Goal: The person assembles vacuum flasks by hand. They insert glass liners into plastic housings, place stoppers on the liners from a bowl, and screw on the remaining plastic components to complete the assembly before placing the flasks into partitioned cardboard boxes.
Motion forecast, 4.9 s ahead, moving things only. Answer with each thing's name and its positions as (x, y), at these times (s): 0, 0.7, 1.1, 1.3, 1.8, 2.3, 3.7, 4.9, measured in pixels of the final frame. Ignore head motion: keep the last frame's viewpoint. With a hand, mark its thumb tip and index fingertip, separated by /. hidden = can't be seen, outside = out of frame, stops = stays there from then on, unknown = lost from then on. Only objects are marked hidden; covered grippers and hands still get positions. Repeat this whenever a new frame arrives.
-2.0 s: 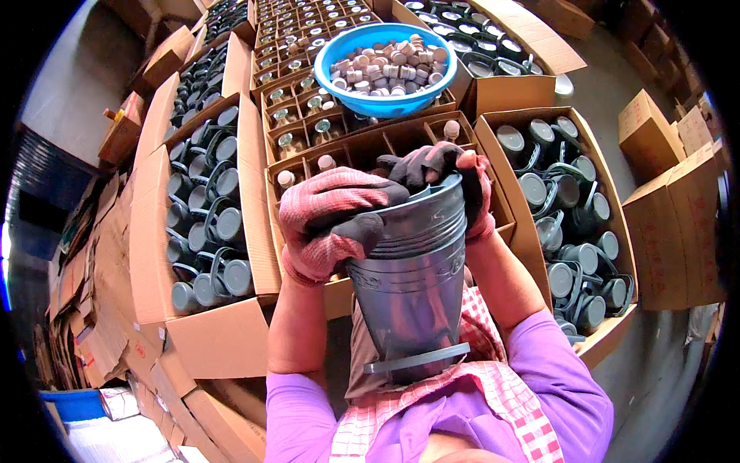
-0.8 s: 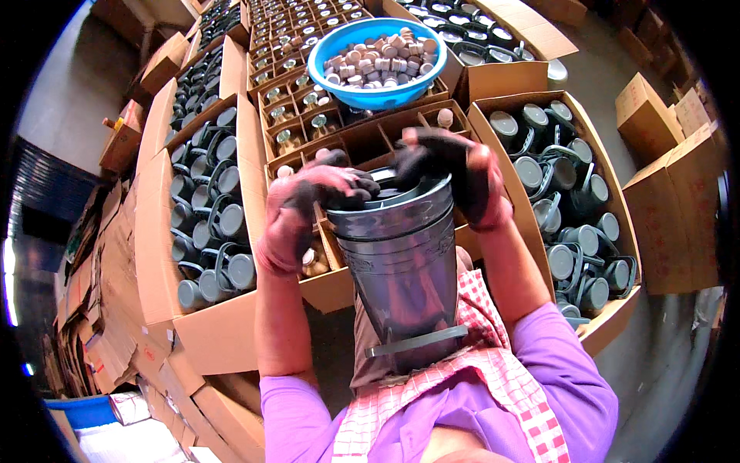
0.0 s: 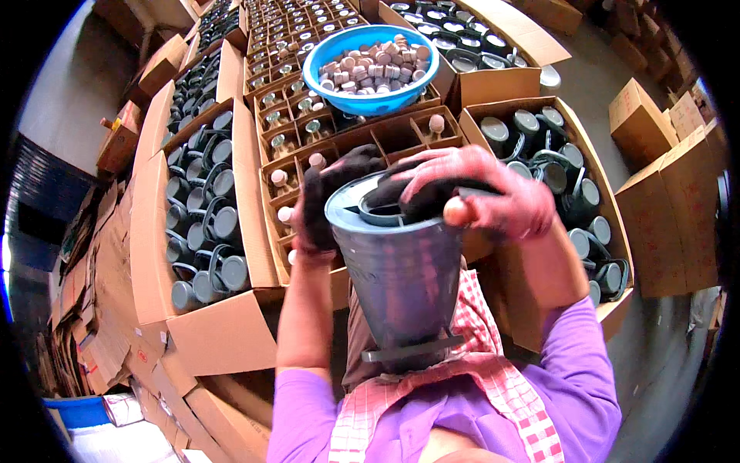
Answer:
grey-green plastic flask housing: (405, 287) (461, 308) (453, 343) (428, 289) (441, 250) (575, 236) (595, 196) (562, 209)
grey-green plastic flask housing: (583, 198) (583, 198) (583, 198) (583, 198) (583, 198) (583, 198) hidden (606, 181)
round grey plastic base cap: (387, 203) (516, 248) (485, 322) (440, 218) (424, 153) (539, 187) hidden hidden
left hand: (320, 184)/(357, 189) (419, 258)/(431, 264) (436, 248)/(453, 240) (406, 254)/(427, 239) (401, 238)/(423, 233) (544, 229)/(536, 211) (533, 258)/(529, 242) (532, 237)/(534, 237)
right hand: (442, 224)/(412, 201) (521, 241)/(529, 213) (497, 316)/(503, 277) (563, 261)/(552, 217) (486, 361)/(497, 350) (635, 277)/(632, 278) (632, 185)/(636, 169) (642, 177)/(642, 183)

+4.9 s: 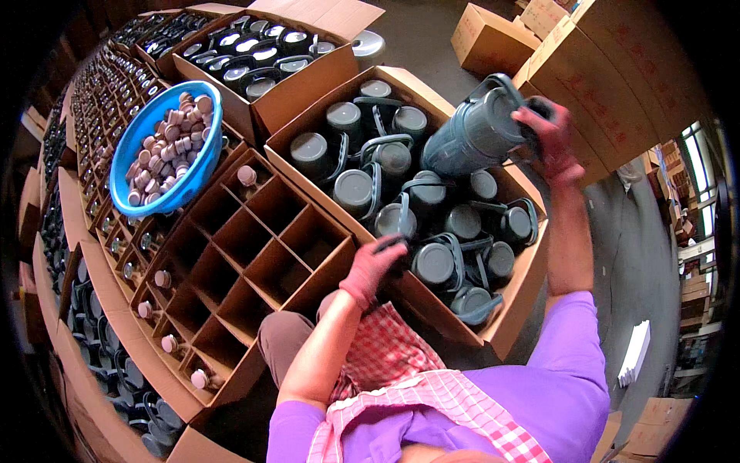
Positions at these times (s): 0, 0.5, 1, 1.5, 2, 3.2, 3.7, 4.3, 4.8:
grey-green plastic flask housing: (472, 133) (283, 288) (290, 343) (279, 351) (279, 351) (279, 351) (279, 351) (303, 362) (289, 373)
round grey plastic base cap: hidden (203, 209) (188, 359) (123, 352) (187, 403) (107, 399) (148, 381) (168, 397) (174, 391)
silvery glass liner with stopper: (202, 379) (202, 379) (202, 379) (202, 379) (192, 377) (169, 395) hidden hidden hidden
left hand: (402, 247)/(408, 239) (271, 272)/(293, 262) (227, 352)/(227, 332) (116, 368)/(106, 362) (183, 414)/(179, 392) (116, 373)/(117, 344) (156, 427)/(123, 383) (217, 455)/(161, 426) (221, 430)/(161, 392)
right hand: (515, 116)/(518, 121) (403, 406)/(370, 396) (186, 361)/(190, 344) (162, 344)/(162, 344) (201, 378)/(180, 370) (175, 370)/(145, 342) (144, 282)/(131, 285) (275, 419)/(161, 354) (224, 411)/(167, 353)

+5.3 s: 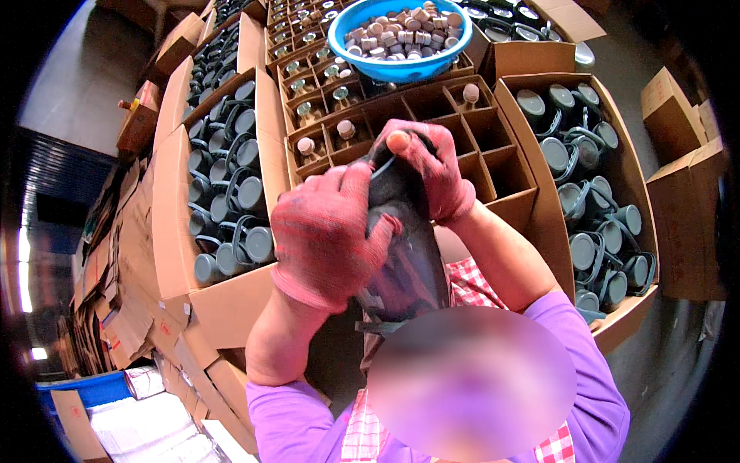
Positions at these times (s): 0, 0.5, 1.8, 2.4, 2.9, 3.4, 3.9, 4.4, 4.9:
grey-green plastic flask housing: (401, 260) (379, 247) (405, 242) (652, 208) (617, 182) stops
grey-green plastic flask housing: (584, 154) (584, 154) (584, 154) (584, 154) (584, 154) (615, 139) (398, 179) (447, 249) (377, 271)
round grey plastic base cap: (382, 174) (353, 181) (358, 160) (632, 166) hidden hidden hidden hidden hidden
round grey plastic base cap: hidden hidden hidden hidden hidden hidden (228, 161) (462, 158) (337, 191)
left hand: (389, 223)/(366, 172) (382, 251)/(346, 177) (362, 231)/(391, 214) (518, 224)/(526, 210) (514, 225)/(518, 208) (515, 223)/(522, 210) (418, 160)/(428, 144) (423, 221)/(426, 213) (281, 216)/(298, 169)
right hand: (388, 142)/(386, 161) (377, 128)/(350, 146) (500, 347)/(504, 333) (687, 247)/(692, 250) (587, 154)/(592, 126) (629, 124)/(637, 118) (604, 237)/(588, 241) (511, 224)/(508, 181) (367, 145)/(366, 157)

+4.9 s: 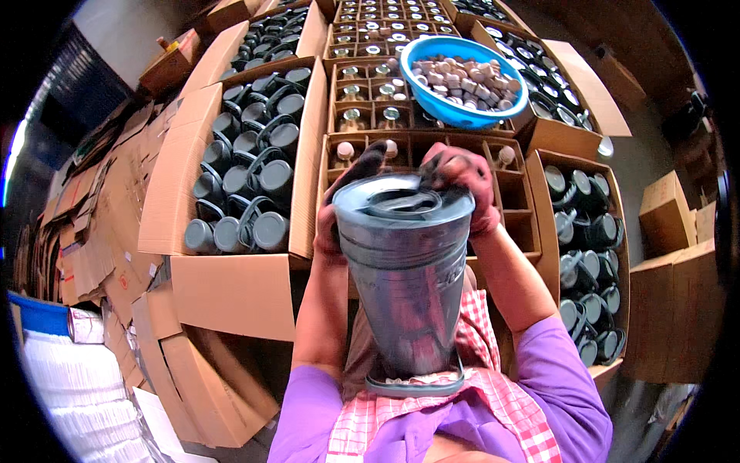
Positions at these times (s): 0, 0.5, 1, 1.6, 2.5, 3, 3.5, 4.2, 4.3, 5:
grey-green plastic flask housing: (407, 289) (425, 270) (425, 270) (425, 270) (425, 270) (439, 287) (441, 318) (428, 299) (425, 300) (410, 290)
round grey plastic base cap: (402, 204) (354, 130) (292, 207) (327, 199) (451, 173) (481, 194) (469, 220) (447, 208) (448, 209) (437, 208)
silvery glass liner with stopper: (352, 189) (344, 190) (337, 191) (368, 68) hidden hidden hidden hidden hidden hidden
left hand: (339, 208)/(366, 169) (284, 119)/(324, 104) (303, 215)/(313, 200) unknown
right hand: (449, 174)/(435, 182) (348, 196)/(352, 179) (347, 198)/(335, 171) (519, 73)/(496, 30) (523, 135)/(493, 122) (551, 169)/(502, 183) (518, 303)/(508, 217) (488, 208)/(464, 193) (483, 194)/(464, 189) (463, 204)/(451, 193)

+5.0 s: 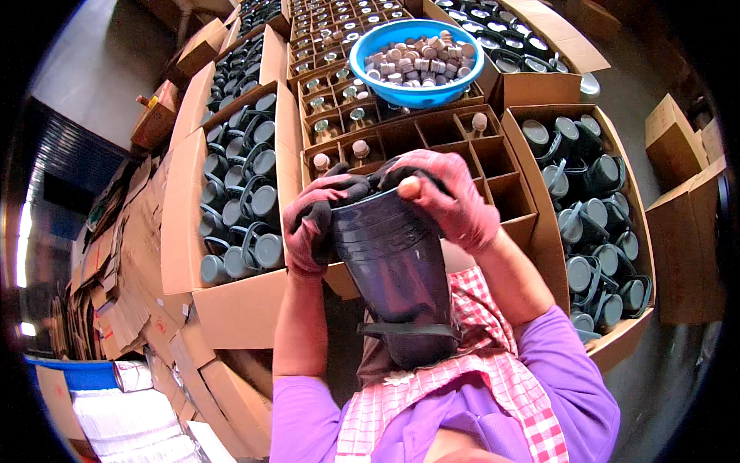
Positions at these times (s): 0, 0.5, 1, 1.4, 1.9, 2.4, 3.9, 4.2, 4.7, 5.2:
grey-green plastic flask housing: (399, 278) (431, 309) (450, 291) (455, 285) (437, 246) (462, 245) (581, 140) (610, 145) (581, 174) (581, 174)
grey-green plastic flask housing: (605, 172) (605, 172) (605, 172) (605, 172) (605, 172) (605, 172) hidden hidden (602, 171) (633, 151)
round grey plastic base cap: (379, 197) (432, 258) (497, 234) (508, 234) (442, 166) (428, 141) hidden hidden hidden hidden
left hand: (310, 219)/(345, 200) (405, 219)/(431, 217) (436, 217)/(446, 222) (426, 223)/(447, 223) (396, 239)/(414, 234) (406, 219)/(424, 207) (547, 133)/(553, 137) (565, 141)/(569, 146) (554, 158)/(553, 156) (543, 154)/(548, 159)
right hand: (397, 188)/(396, 178) (448, 247)/(434, 205) (501, 235)/(507, 203) (519, 247)/(506, 214) (522, 262)/(530, 201) (524, 355)/(538, 344) (573, 115)/(578, 109) (618, 125)/(622, 118) (600, 156)/(611, 160) (649, 148)/(651, 155)

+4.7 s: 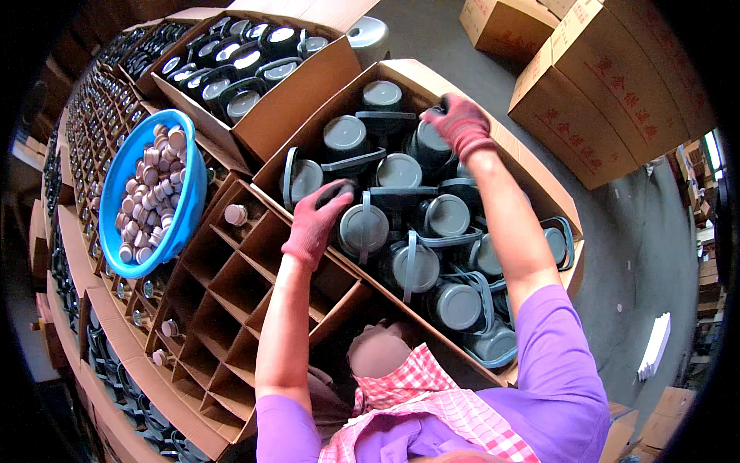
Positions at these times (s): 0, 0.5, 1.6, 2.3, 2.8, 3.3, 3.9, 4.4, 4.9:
grey-green plastic flask housing: (431, 141) (460, 115) (278, 461) (247, 445) (247, 445) (247, 445) (247, 445) (247, 445) (287, 458)
round grey plastic base cap: hidden hidden (204, 428) (169, 376) (162, 342) (133, 353) (139, 413) (127, 416) outside
silvery glass liner with stopper: (237, 216) (237, 216) (237, 216) (262, 202) (269, 221) (109, 443) (177, 441) (208, 437) hidden
left hand: (349, 196)/(350, 185) (322, 221)/(337, 211) (188, 444)/(174, 404) (182, 391)/(157, 373) (140, 357)/(145, 346) (147, 337)/(153, 309) (131, 393)/(125, 364) (157, 458)/(123, 426) outside
right hand: (419, 124)/(438, 114) (490, 95)/(497, 96) (220, 452)/(203, 433) (252, 211)/(248, 191) (275, 229)/(256, 201) (156, 433)/(103, 455) (166, 428)/(136, 404) (168, 414)/(159, 390) (210, 450)/(200, 428)

